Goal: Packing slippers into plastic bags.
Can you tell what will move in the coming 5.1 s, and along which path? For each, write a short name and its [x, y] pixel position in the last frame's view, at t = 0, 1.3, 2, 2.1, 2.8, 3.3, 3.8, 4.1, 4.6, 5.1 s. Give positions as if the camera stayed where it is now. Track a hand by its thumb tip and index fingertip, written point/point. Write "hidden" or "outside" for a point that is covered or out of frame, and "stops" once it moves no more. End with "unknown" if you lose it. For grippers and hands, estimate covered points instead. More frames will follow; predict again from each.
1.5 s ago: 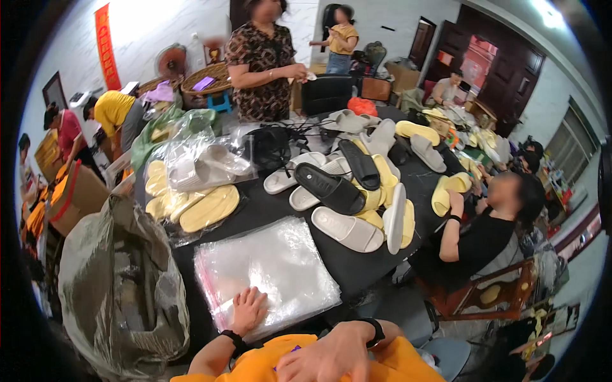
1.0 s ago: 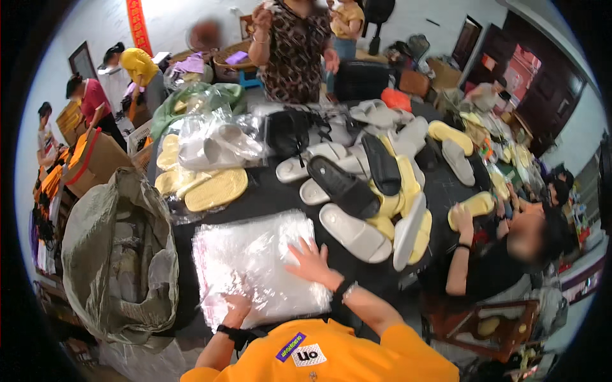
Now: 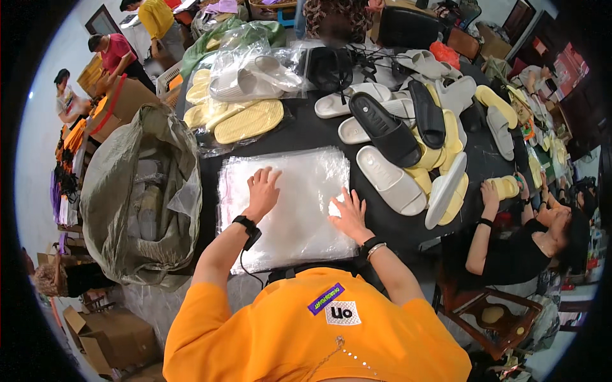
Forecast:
left hand: [278, 190]/[279, 173] [413, 134]/[422, 81] [236, 202]/[215, 194] [241, 201]/[219, 191] [244, 197]/[227, 195] [243, 195]/[231, 194] [275, 214]/[271, 195] [280, 211]/[275, 193] [279, 203]/[274, 187] [165, 228]/[160, 222]
right hand: [332, 218]/[333, 199] [328, 220]/[331, 201] [331, 219]/[337, 198] [330, 220]/[336, 199] [331, 216]/[339, 198] [332, 210]/[341, 194] [316, 231]/[316, 211] [317, 229]/[319, 210] [312, 237]/[313, 217] [312, 238]/[313, 217]

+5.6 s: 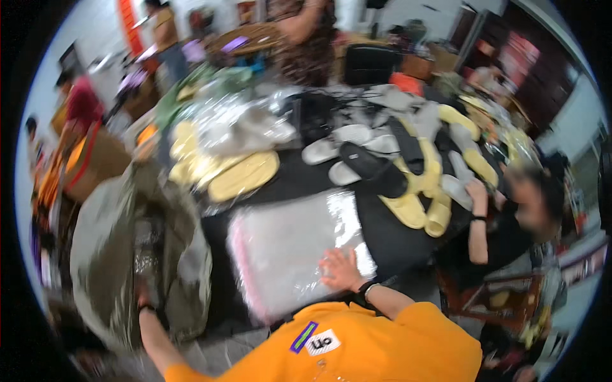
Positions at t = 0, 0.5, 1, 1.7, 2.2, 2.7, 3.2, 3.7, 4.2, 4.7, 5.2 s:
clear plastic bag: hidden hidden hidden [246, 163] [301, 207] [327, 210] [351, 202] [334, 215] [316, 219] [311, 232] [311, 234]
left hand: [142, 278]/[141, 277] [133, 256]/[133, 256] [190, 194]/[190, 190] [187, 148]/[199, 148] [247, 206]/[248, 207] [257, 211]/[263, 214] [309, 238]/[302, 228] [306, 234]/[308, 228] [279, 247]/[282, 237] [296, 274]/[287, 258] [293, 258]/[296, 258]
right hand: [324, 280]/[323, 262] [320, 279]/[319, 261] [316, 280]/[314, 260] [342, 237]/[332, 235] [358, 227]/[357, 218] [408, 226]/[397, 219] [365, 248]/[366, 232] [367, 259]/[364, 238] [369, 254]/[373, 244] [381, 263]/[382, 248] [384, 251]/[383, 243]

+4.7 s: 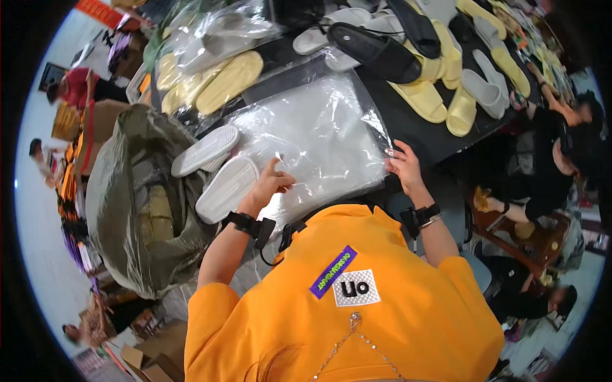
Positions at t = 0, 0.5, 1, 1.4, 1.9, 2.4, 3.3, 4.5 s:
light grey slipper: [227, 189] [227, 189] [227, 189] [227, 189] [227, 192] [211, 169] [188, 155] [176, 128]
light grey slipper: [206, 151] [206, 151] [206, 151] [206, 151] [206, 151] [206, 151] [217, 173] [213, 125]
left hand: [291, 178]/[283, 160] [287, 160]/[292, 160] [290, 168]/[293, 166] [309, 179]/[314, 174] [234, 215]/[230, 185] [201, 190]/[193, 176] [208, 156]/[208, 152] [197, 119]/[183, 118]
right hand: [391, 161]/[393, 143] [396, 147]/[394, 137] [392, 124]/[389, 122] [375, 131]/[385, 119] [343, 190]/[328, 161] unknown

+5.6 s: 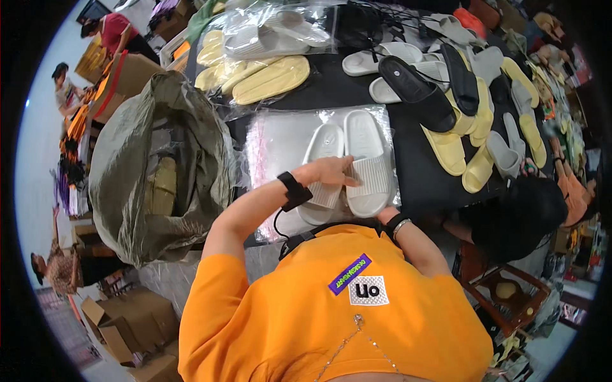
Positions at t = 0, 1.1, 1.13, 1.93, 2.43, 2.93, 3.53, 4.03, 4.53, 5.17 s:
light grey slipper: [366, 162] [368, 139] [370, 143] [341, 144] [338, 153] [318, 144] [322, 158] [323, 153] [303, 155] [318, 154]
light grey slipper: [322, 172] [325, 149] [326, 148] [300, 155] [295, 164] [280, 160] [280, 155] [279, 160] [261, 168] [336, 200]
left hand: [355, 179]/[349, 161] [357, 161]/[347, 145] [364, 164]/[352, 147] [334, 163]/[323, 150] [332, 170]/[315, 159] [311, 175]/[302, 168] [304, 169]/[314, 141] [321, 175]/[313, 162] [300, 176]/[289, 166] [337, 192]/[338, 185]
right hand: [346, 210]/[345, 186] [362, 208]/[369, 187] [362, 209]/[368, 188] [357, 216]/[363, 189] [357, 218]/[364, 189] [351, 194]/[353, 161] [338, 189]/[334, 154] [353, 208]/[366, 169] [351, 202]/[363, 167] [352, 181]/[342, 168]

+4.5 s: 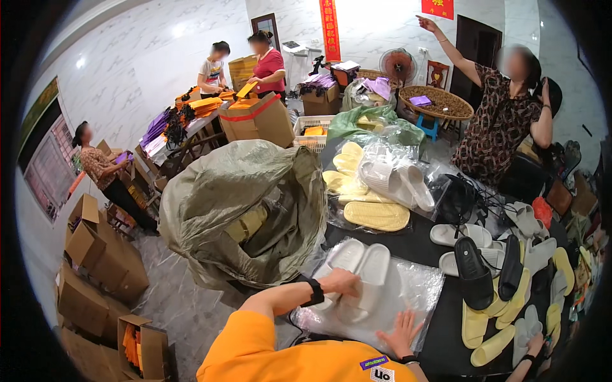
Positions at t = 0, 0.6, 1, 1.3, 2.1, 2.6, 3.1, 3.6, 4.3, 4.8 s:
light grey slipper: [366, 282] [380, 286] [404, 288] [450, 300] hidden hidden hidden hidden hidden hidden
light grey slipper: [335, 272] [375, 323] [404, 324] [426, 335] hidden hidden hidden hidden hidden hidden
left hand: [355, 295]/[351, 283] [376, 319]/[381, 315] [385, 321]/[394, 317] [359, 296]/[369, 280] [354, 312]/[365, 298] [352, 308]/[357, 290] [332, 292]/[318, 273] [329, 289]/[316, 268] [290, 270]/[286, 259] [356, 231]/[357, 224]
right hand: [377, 335]/[402, 314] [391, 318]/[389, 305] [401, 316]/[401, 309] [442, 326]/[442, 322] [458, 310]/[462, 303] [443, 310]/[450, 298] [406, 321]/[425, 309] [375, 334]/[389, 317] [372, 336]/[387, 319] [378, 334]/[386, 321]

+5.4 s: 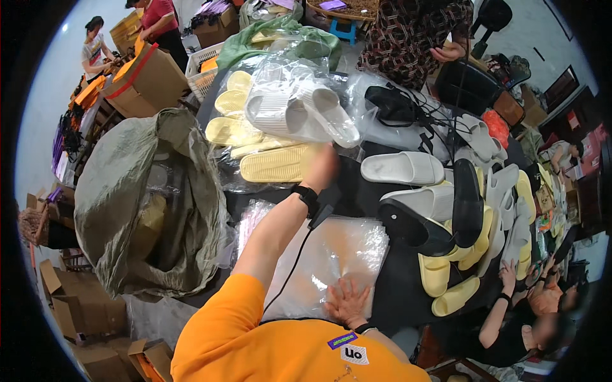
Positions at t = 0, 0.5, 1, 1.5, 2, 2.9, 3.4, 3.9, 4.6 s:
clear plastic bag: [301, 110] [299, 115] [311, 241] [298, 262] [297, 265] [302, 252] [306, 263] [312, 266] [314, 282]
light grey slipper: [285, 117] [279, 116] [320, 251] [303, 279] [304, 282] [309, 275] [317, 281] [312, 284] [290, 298]
light grey slipper: [332, 117] [324, 118] [302, 202] [288, 242] [286, 241] [300, 235] [308, 249] [305, 252] [282, 266]
left hand: [330, 145]/[333, 151] [314, 142]/[310, 138] [268, 251]/[270, 243] [230, 259]/[234, 251] [264, 304]/[268, 292] [304, 262]/[304, 252] [314, 264]/[309, 254] [318, 270]/[318, 260] [291, 283]/[291, 274]
right hand: [325, 304]/[330, 288] [326, 305]/[330, 288] [327, 302]/[334, 287] [332, 293]/[334, 280] [343, 264]/[351, 246] [374, 262]/[390, 251] [359, 277]/[361, 265] [371, 288]/[373, 279] [372, 287]/[372, 283]

